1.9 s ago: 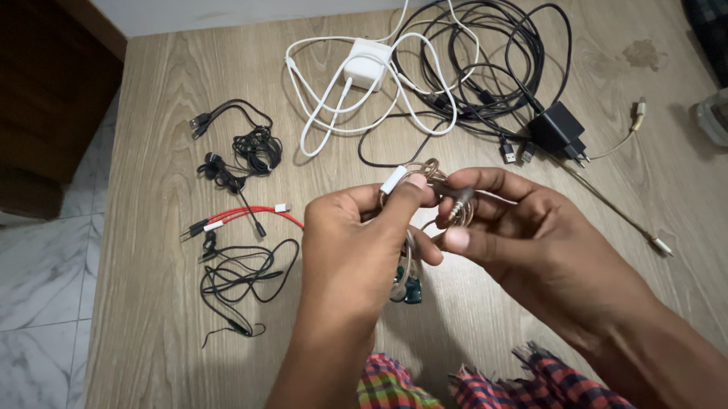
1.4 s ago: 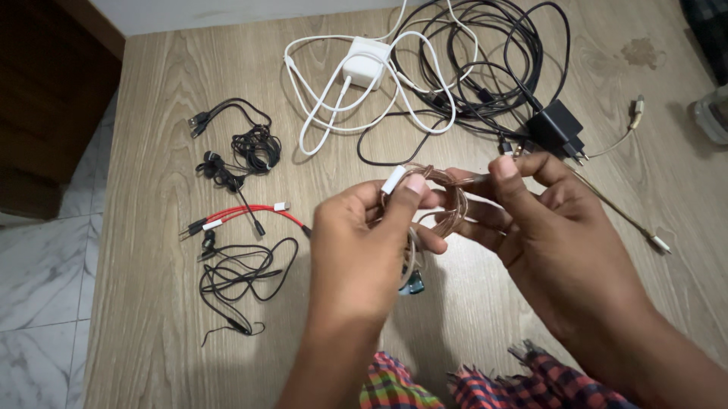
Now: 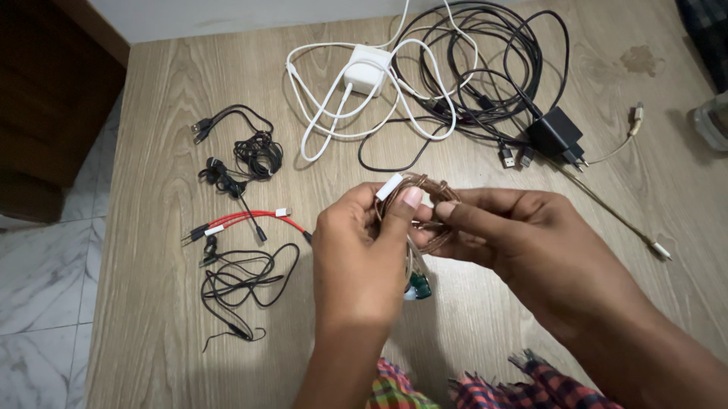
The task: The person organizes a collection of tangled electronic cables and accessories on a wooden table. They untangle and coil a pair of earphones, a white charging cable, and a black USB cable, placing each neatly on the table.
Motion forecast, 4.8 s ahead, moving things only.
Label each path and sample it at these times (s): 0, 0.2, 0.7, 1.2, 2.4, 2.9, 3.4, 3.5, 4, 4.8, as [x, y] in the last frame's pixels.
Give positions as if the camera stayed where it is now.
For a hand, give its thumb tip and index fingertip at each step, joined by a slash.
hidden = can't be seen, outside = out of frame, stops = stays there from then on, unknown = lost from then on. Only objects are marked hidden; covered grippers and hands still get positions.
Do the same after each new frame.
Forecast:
brown earphones with green earbuds: [419, 218] [417, 219] [415, 218] [421, 216] [444, 241] [449, 247] [456, 244] [448, 244] [437, 233] [410, 232]
left hand: [413, 190]/[419, 201] [411, 191]/[411, 195] [414, 185]/[416, 189] [411, 188]/[412, 196] [421, 205]/[436, 201] [464, 228]/[457, 201] [451, 231]/[464, 196] [437, 226]/[457, 194] [410, 220]/[431, 192] [405, 207]/[408, 191]
right hand: [447, 200]/[427, 210] [457, 198]/[439, 195] [464, 210]/[447, 172] [466, 185]/[449, 182] [477, 190]/[460, 184] [472, 193]/[448, 195] [481, 199]/[474, 197] [483, 199]/[469, 202] [427, 230]/[454, 162] [436, 219]/[429, 218]

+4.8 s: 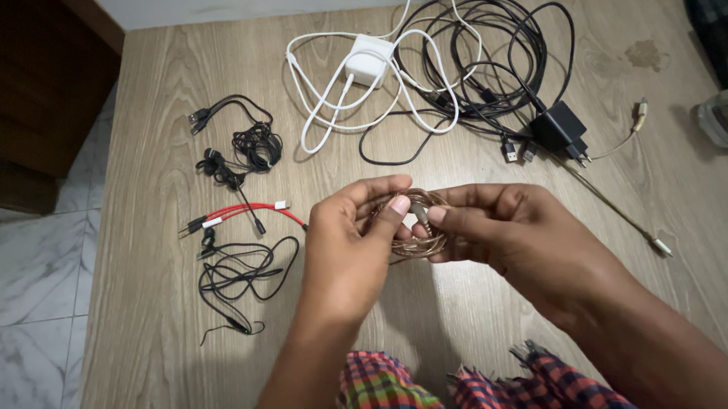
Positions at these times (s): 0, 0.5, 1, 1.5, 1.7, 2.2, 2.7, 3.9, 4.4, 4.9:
brown earphones with green earbuds: [412, 225] [426, 231] [432, 238] [423, 224] [416, 220] [421, 234] [387, 271] [314, 185] [316, 185] [303, 171]
left hand: [407, 199]/[411, 183] [405, 203]/[406, 201] [419, 203]/[422, 198] [425, 217]/[421, 181] [418, 213]/[417, 179] [407, 225]/[406, 196] [378, 252]/[374, 250] [291, 167]/[285, 167] [289, 158]/[275, 166] [310, 141]/[280, 117]
right hand: [438, 212]/[431, 211] [445, 225]/[434, 170] [455, 220]/[445, 193] [454, 196]/[445, 188] [458, 184]/[438, 189] [454, 206]/[427, 208] [407, 229]/[399, 256] [395, 266]/[382, 278] [395, 264]/[382, 278] [407, 250]/[394, 271]

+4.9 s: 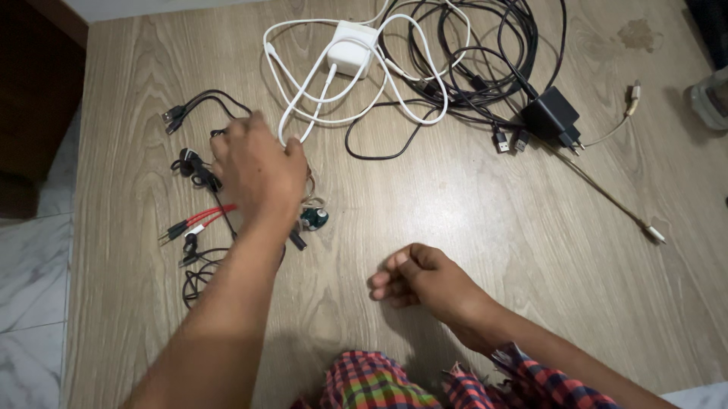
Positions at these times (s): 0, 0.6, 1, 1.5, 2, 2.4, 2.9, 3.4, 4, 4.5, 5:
white charger with cable: [351, 51] [361, 89] [365, 93] [365, 93] [365, 94] [373, 103] [383, 150] [439, 168] [477, 117] [444, 203] [433, 221]
left hand: [291, 138]/[258, 114] [411, 211]/[418, 189] [362, 214]/[374, 202] [343, 178]/[358, 155] [359, 159]/[367, 151] [369, 129]/[364, 147] [369, 93]/[374, 85] [383, 104]/[392, 72] [406, 80]/[407, 47] [442, 141]/[455, 182] [454, 214]/[425, 186]
right hand: [396, 250]/[384, 273] [456, 161]/[417, 183] [423, 212]/[416, 205] [395, 162]/[396, 141] [391, 148]/[378, 143] [399, 139]/[387, 155] [424, 157]/[411, 168] [484, 189]/[467, 197] [557, 146]/[550, 136] [524, 187]/[510, 168] [512, 184]/[486, 169]

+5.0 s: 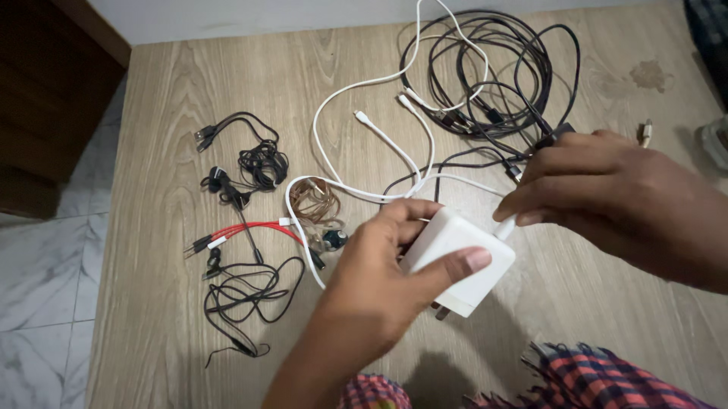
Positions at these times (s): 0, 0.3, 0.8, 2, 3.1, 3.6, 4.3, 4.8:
white charger with cable: [457, 261] [460, 261] [375, 260] [166, 297] [395, 254] [416, 278] [401, 285] [443, 258]
left hand: [476, 255]/[447, 223] [480, 253]/[461, 230] [391, 236]/[401, 232] [176, 271]/[186, 254] [417, 239]/[405, 211] [443, 255]/[444, 255] [450, 310]/[441, 258] [493, 282]/[401, 156]
right hand: [532, 226]/[506, 210] [530, 215]/[513, 197] [564, 166]/[566, 166] [676, 114]/[671, 104] [490, 216]/[487, 201] [510, 183]/[494, 161] [545, 106]/[529, 104] [490, 125]/[469, 108]

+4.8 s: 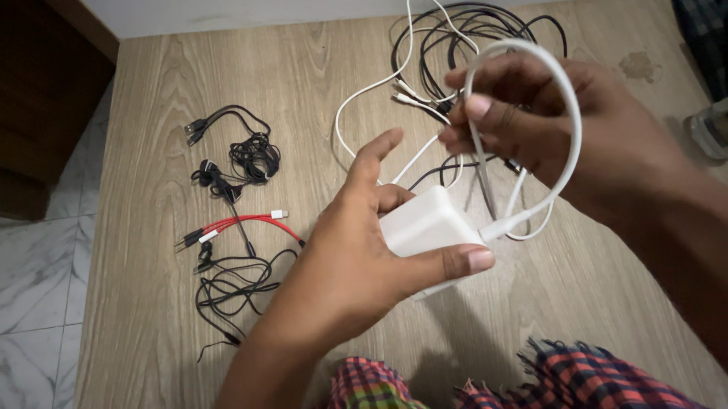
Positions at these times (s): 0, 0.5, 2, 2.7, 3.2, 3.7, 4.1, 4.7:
white charger with cable: [432, 239] [419, 255] [414, 289] [419, 290] [407, 286] [415, 299] [382, 314] [385, 333]
left hand: [480, 257]/[389, 139] [447, 231]/[420, 183] [438, 274]/[412, 248] [429, 232]/[439, 243] [403, 225]/[414, 206] [415, 225]/[431, 221] [380, 241]/[393, 237] [404, 261]/[417, 262]
right hand: [476, 104]/[456, 89] [516, 48]/[499, 46] [437, 186]/[438, 158] [421, 194]/[422, 167] [413, 216]/[397, 199] [420, 246]/[426, 266] [495, 263]/[493, 263] [549, 161]/[558, 160]

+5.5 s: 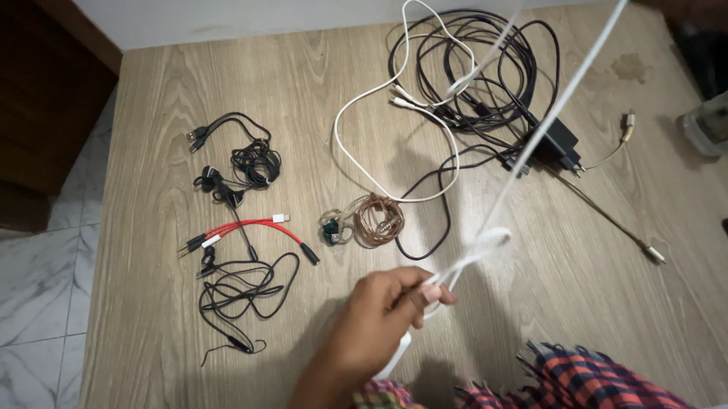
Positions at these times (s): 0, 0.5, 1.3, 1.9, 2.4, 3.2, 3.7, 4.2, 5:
white charger with cable: [396, 345] [386, 342] [382, 329] [384, 323] [384, 324] [391, 318] [408, 311] [414, 305] [406, 292]
left hand: [436, 292]/[448, 302] [428, 283]/[441, 297] [396, 254]/[409, 263] [382, 240]/[398, 243] [394, 241]/[410, 240] [389, 237]/[409, 230] [404, 237]/[420, 240] [399, 234]/[398, 233] [393, 232]/[412, 227]

